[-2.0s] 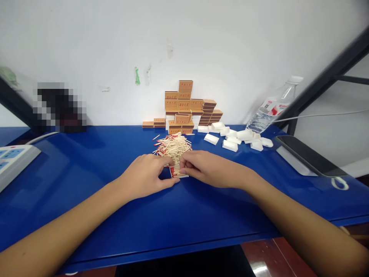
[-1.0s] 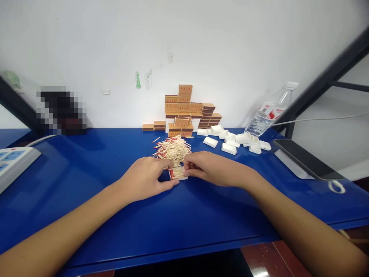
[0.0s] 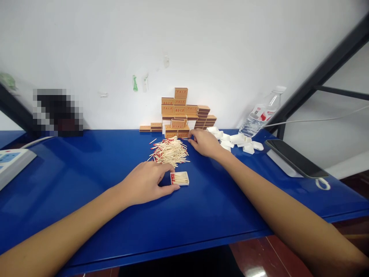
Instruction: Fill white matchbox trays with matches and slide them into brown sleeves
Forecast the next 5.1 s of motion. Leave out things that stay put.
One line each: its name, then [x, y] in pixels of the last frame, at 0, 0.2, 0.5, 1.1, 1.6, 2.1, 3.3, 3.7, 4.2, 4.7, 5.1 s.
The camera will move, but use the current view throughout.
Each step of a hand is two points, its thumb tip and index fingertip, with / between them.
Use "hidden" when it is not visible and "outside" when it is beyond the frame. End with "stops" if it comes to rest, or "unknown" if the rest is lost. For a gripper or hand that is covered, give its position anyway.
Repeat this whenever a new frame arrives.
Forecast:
red-tipped match: [186, 139] [186, 140] [187, 144] [187, 151] [175, 174] hidden hidden hidden hidden hidden hidden
red-tipped match: hidden hidden hidden hidden hidden hidden hidden [184, 160] [174, 173] hidden hidden
red-tipped match: hidden hidden hidden hidden hidden hidden hidden hidden hidden [185, 161] [173, 170]
right hand: [190, 140]/[189, 139] [191, 140]/[191, 141] [190, 143]/[192, 145] [190, 151]/[194, 154] [179, 173]/[184, 176] [178, 168]/[181, 170] [182, 163]/[188, 163] [189, 158]/[193, 161] [180, 171]/[183, 173] [190, 159]/[193, 161] [179, 168]/[183, 172]

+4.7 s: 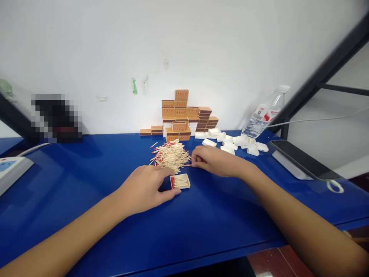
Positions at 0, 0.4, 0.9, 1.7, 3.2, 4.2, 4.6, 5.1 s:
red-tipped match: [188, 165] [176, 176] hidden hidden hidden hidden hidden hidden
right hand: [193, 162]/[196, 165] [182, 174]/[187, 177] [190, 163]/[194, 166] [191, 161]/[192, 161] [195, 154]/[196, 157] [195, 154]/[198, 156] [194, 157]/[197, 159] [199, 157]/[204, 161]

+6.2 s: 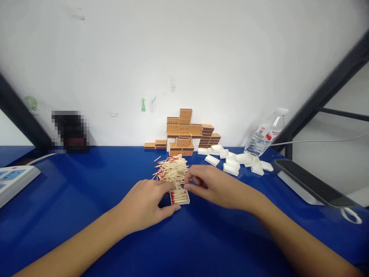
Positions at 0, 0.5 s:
red-tipped match: [182, 186] [182, 202]
left hand: [177, 204]/[175, 193] [179, 211]/[176, 200]
right hand: [187, 187]/[189, 189] [183, 200]/[190, 197]

